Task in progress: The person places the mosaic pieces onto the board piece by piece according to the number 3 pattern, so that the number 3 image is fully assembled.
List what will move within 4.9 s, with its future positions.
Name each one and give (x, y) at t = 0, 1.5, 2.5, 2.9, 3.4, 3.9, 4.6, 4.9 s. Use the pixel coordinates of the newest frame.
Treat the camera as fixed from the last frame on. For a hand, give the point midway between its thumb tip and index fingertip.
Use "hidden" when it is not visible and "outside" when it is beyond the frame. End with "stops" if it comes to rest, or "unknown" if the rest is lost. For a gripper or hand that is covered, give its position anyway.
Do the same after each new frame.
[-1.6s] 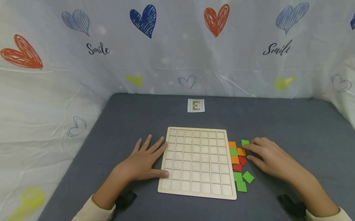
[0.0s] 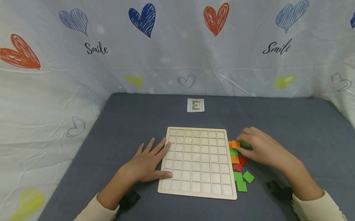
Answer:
orange square tile: (236, 145) (212, 139) (205, 140) stops
right hand: (236, 148) (212, 142) (206, 142) (207, 144) (210, 142) (232, 140) (246, 145) (246, 146)

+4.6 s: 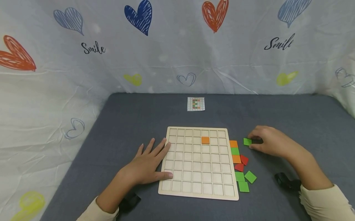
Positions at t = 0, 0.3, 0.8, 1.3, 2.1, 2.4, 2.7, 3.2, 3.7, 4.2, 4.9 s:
green square tile: (247, 142) (247, 142) (246, 141) (238, 139) (225, 137) (220, 137) (216, 136) (209, 137) (202, 139) (198, 140) (197, 140)
right hand: (247, 145) (248, 145) (246, 144) (239, 142) (225, 140) (220, 139) (216, 139) (209, 140) (204, 142) (202, 143) (198, 142)

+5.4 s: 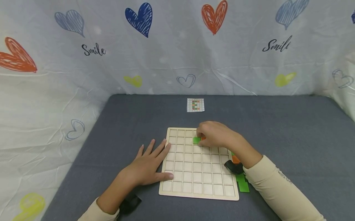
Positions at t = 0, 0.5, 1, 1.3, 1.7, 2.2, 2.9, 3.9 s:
right hand: (199, 143) (208, 144) (222, 148) (234, 156) (241, 162) (243, 162) (247, 161) (246, 159)

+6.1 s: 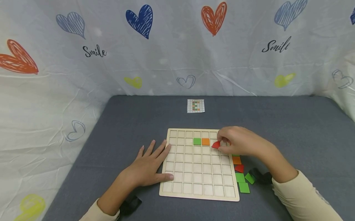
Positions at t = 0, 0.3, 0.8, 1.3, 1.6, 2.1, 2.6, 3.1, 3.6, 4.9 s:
red quarter-circle tile: (216, 145) (212, 144) (205, 142) (199, 142) (195, 142) (191, 142) stops
right hand: (219, 147) (215, 146) (209, 143) (202, 143) (198, 144) (195, 143) (193, 142) (191, 143) (199, 143) (239, 157)

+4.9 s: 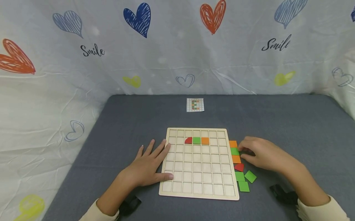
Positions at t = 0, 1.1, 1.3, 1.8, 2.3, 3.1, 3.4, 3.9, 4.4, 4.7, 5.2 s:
green square tile: (235, 152) (235, 152) (235, 152) (235, 153) (235, 152) (235, 152) (231, 151) (221, 150) (210, 149) (205, 152) (204, 151)
right hand: (239, 156) (238, 162) (237, 159) (237, 156) (238, 154) (239, 155) (235, 154) (226, 151) (216, 150) (212, 150) (212, 153)

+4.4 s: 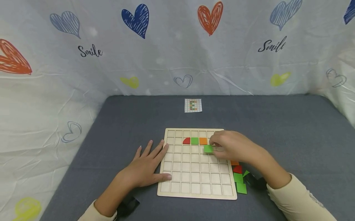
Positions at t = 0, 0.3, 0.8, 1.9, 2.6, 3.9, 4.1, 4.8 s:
green square tile: (209, 149) (203, 152) (202, 151) (187, 148) stops
right hand: (214, 150) (210, 150) (210, 153) (194, 150) (187, 151) (206, 152) (213, 153) (234, 165)

